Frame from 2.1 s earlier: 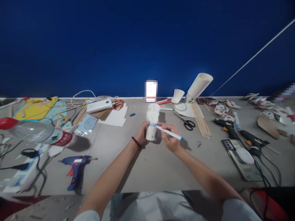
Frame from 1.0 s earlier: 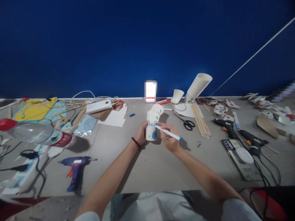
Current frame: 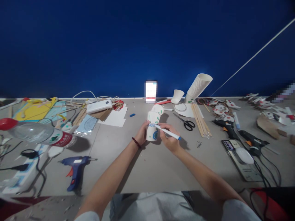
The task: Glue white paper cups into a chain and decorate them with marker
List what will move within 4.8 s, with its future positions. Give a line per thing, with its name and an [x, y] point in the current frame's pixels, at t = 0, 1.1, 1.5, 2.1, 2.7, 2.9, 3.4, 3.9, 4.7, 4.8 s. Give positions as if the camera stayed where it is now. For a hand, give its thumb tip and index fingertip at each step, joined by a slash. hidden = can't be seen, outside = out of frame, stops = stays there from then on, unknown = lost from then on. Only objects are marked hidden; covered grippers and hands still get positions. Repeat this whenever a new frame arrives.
chain of white paper cups: [153, 122] [154, 122] [154, 122] [152, 121] [152, 121] [151, 121] [147, 119] stops
left hand: [151, 120]/[154, 121] [151, 120]/[154, 120] [151, 120]/[154, 121] [153, 124]/[151, 117] [149, 121]/[151, 119] [151, 122]/[150, 119] [151, 122]/[149, 118] stops

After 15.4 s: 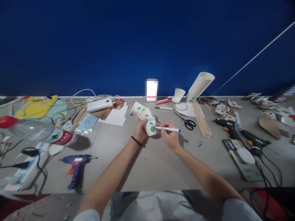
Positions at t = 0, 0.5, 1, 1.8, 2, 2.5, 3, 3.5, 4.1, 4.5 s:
white marker with blue end: [168, 129] [168, 129] [168, 130] [168, 130] [168, 131] [167, 131] [168, 130] [166, 131] [165, 131] [166, 143]
right hand: [160, 127]/[161, 128] [160, 128]/[162, 129] [160, 129]/[161, 130] [159, 130]/[161, 131] [158, 131]/[161, 132] [157, 131]/[159, 132] [160, 128]/[161, 130] [157, 131]/[158, 130] [157, 130]/[157, 130] [155, 137]/[155, 139]

